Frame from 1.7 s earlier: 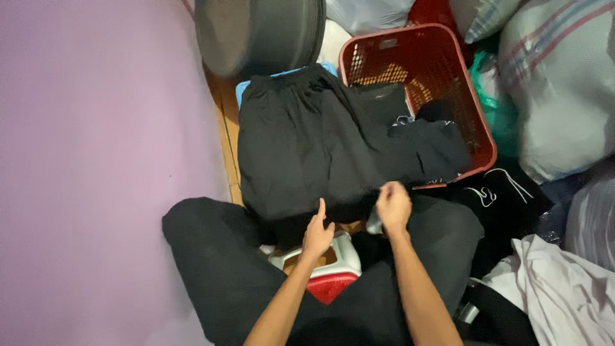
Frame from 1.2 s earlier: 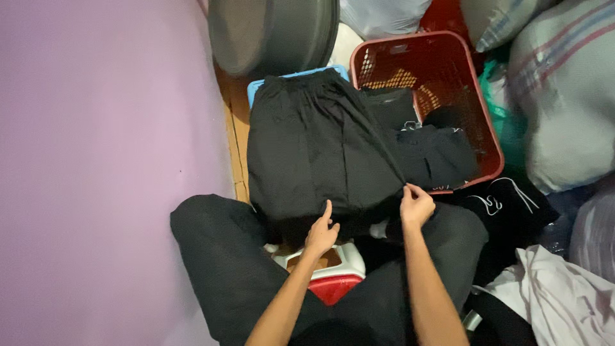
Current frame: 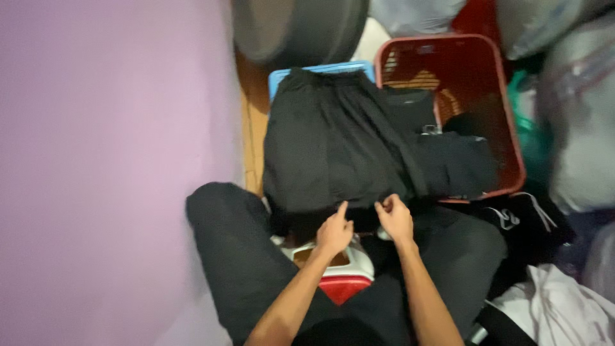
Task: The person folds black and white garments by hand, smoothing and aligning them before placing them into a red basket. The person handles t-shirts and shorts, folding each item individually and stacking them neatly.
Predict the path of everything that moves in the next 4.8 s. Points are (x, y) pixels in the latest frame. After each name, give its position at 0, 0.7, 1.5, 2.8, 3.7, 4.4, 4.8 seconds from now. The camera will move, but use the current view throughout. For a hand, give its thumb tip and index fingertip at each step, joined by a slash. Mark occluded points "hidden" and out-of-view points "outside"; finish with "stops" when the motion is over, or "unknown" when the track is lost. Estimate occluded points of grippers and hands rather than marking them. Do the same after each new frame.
black shorts: (336, 149) (340, 144) (345, 144) (335, 152) (338, 142) (334, 147) (324, 143)
left hand: (352, 224)/(346, 203) (278, 179)/(263, 172) (291, 212)/(276, 206) (271, 191)/(262, 189) (276, 105)/(268, 95) (276, 76)/(268, 75) (243, 67)/(233, 70)
right hand: (381, 202)/(389, 203) (288, 189)/(285, 181) (293, 154)/(288, 148) (314, 203)/(316, 178) (281, 172)/(276, 157) (262, 166)/(266, 160) (260, 150)/(264, 142)

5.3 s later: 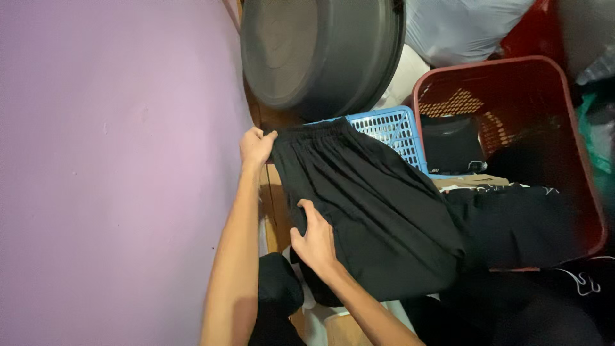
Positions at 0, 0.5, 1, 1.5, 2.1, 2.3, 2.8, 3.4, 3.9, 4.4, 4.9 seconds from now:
black shorts: (370, 211) (370, 213) (375, 216) (387, 215) (389, 221) (395, 222) (395, 217) (412, 215) (407, 215) (375, 214) (371, 202)
left hand: (276, 133)/(264, 143) (297, 125)/(275, 116) (362, 155)/(355, 118) (369, 196)/(373, 142) (371, 197)/(370, 140) (373, 198)/(371, 139) (401, 220)/(416, 210) (449, 224)/(456, 205) (386, 168)/(384, 158) (324, 145)/(314, 147) (325, 128)/(309, 121)
right hand: (299, 230)/(303, 208) (317, 229)/(307, 205) (375, 213)/(383, 211) (382, 242)/(377, 229) (411, 304)/(413, 298) (455, 308)/(449, 297) (444, 273)/(457, 265) (484, 254)/(484, 250) (439, 223)/(441, 204) (386, 158)/(394, 153) (387, 157)/(401, 138)

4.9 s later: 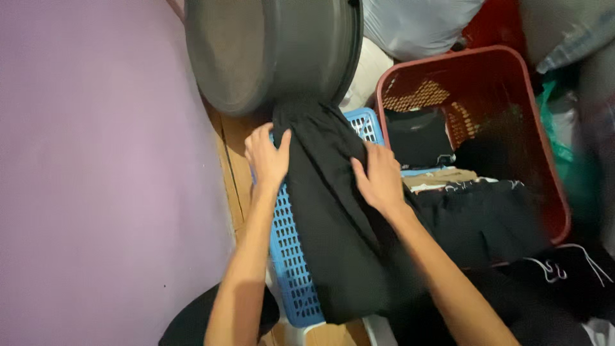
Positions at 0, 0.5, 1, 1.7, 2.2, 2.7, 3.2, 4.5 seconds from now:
black shorts: (341, 211) (366, 227) (364, 214) (355, 221) (353, 227) (355, 229) (352, 223) (366, 225)
left hand: (288, 135)/(272, 127) (335, 277)/(321, 261) (348, 284)/(327, 273) (325, 280)/(315, 275) (313, 295)/(294, 289) (422, 309)/(403, 302) (419, 283)/(399, 285) (355, 310)/(351, 300)
right hand: (354, 163)/(368, 142) (434, 256)/(444, 235) (428, 274)/(435, 273) (422, 277)/(425, 270) (427, 279)/(425, 267) (458, 278)/(449, 268) (456, 278)/(452, 271) (445, 284)/(450, 271)

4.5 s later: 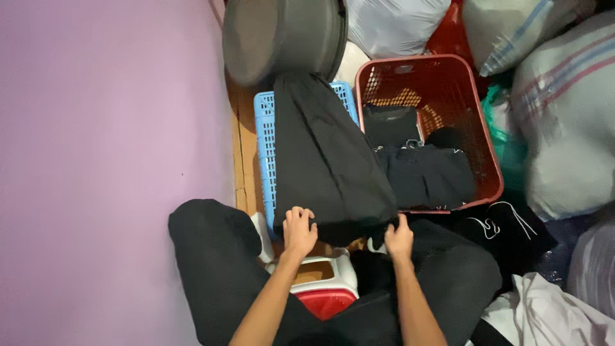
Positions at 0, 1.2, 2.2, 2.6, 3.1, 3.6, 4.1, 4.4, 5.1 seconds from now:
black shorts: (329, 165) (330, 171) (320, 149) (311, 143) (315, 145) (309, 144) (311, 147) (312, 137) (318, 160)
left hand: (315, 225)/(312, 216) (314, 244)/(301, 243) (285, 169)/(280, 171) (275, 161)/(263, 150) (270, 160)/(268, 158) (281, 164)/(270, 157) (276, 158)/(269, 153) (283, 163)/(282, 158) (286, 215)/(291, 212)
right hand: (393, 222)/(398, 213) (395, 222)/(394, 218) (377, 156)/(379, 162) (370, 152)/(376, 144) (372, 146)/(371, 146) (345, 161)/(355, 151) (366, 151)/(369, 149) (363, 162)/(365, 139) (364, 202)/(360, 194)

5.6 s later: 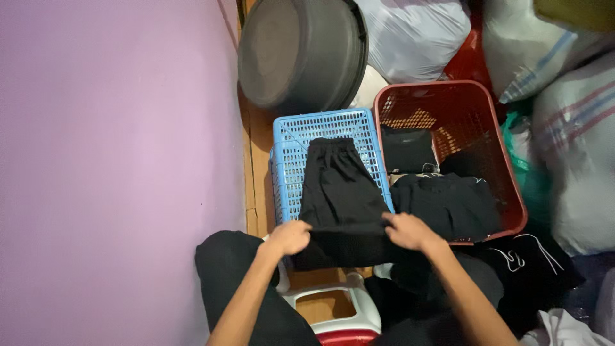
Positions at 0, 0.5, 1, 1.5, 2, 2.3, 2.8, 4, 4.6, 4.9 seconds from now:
black shorts: (344, 211) (338, 186) (330, 167) (333, 168) (343, 160) (344, 162) (344, 203) (339, 205) (338, 205) (336, 211)
left hand: (305, 234)/(309, 228) (290, 159)/(295, 152) (307, 149)/(307, 133) (323, 158)/(323, 134) (337, 178)/(332, 143) (327, 210)/(341, 181) (344, 256)/(352, 222) (310, 203)/(292, 198) (293, 234)/(323, 214) (283, 261)/(319, 227)
right hand: (388, 231)/(383, 219) (374, 155)/(371, 145) (347, 155)/(348, 134) (338, 160)/(341, 138) (365, 165)/(370, 145) (377, 210)/(384, 180) (392, 232)/(390, 218) (370, 206)/(369, 185) (379, 253)/(354, 240) (377, 257)/(353, 243)

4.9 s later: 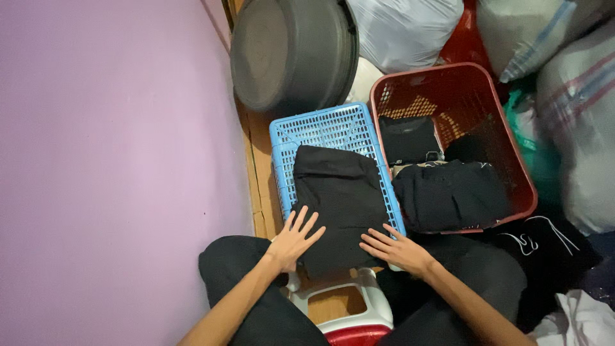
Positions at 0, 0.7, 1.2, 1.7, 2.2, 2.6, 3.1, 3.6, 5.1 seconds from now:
black shorts: (338, 210) (341, 186) (337, 176) (337, 171) (334, 173) (336, 184) (340, 178) stops
left hand: (289, 265)/(323, 228) (304, 222)/(307, 201) (307, 182)/(292, 176) (333, 174)/(331, 152) (327, 166)/(319, 144) (316, 157)/(320, 149) (325, 149)/(323, 146) (322, 160)/(319, 157) (323, 177)/(296, 167)
right hand: (385, 253)/(359, 241) (391, 184)/(383, 186) (370, 167)/(376, 159) (339, 175)/(340, 154) (341, 165)/(346, 144) (345, 155)/(346, 144) (342, 159)/(346, 150) (350, 161)/(351, 155) (374, 183)/(395, 163)

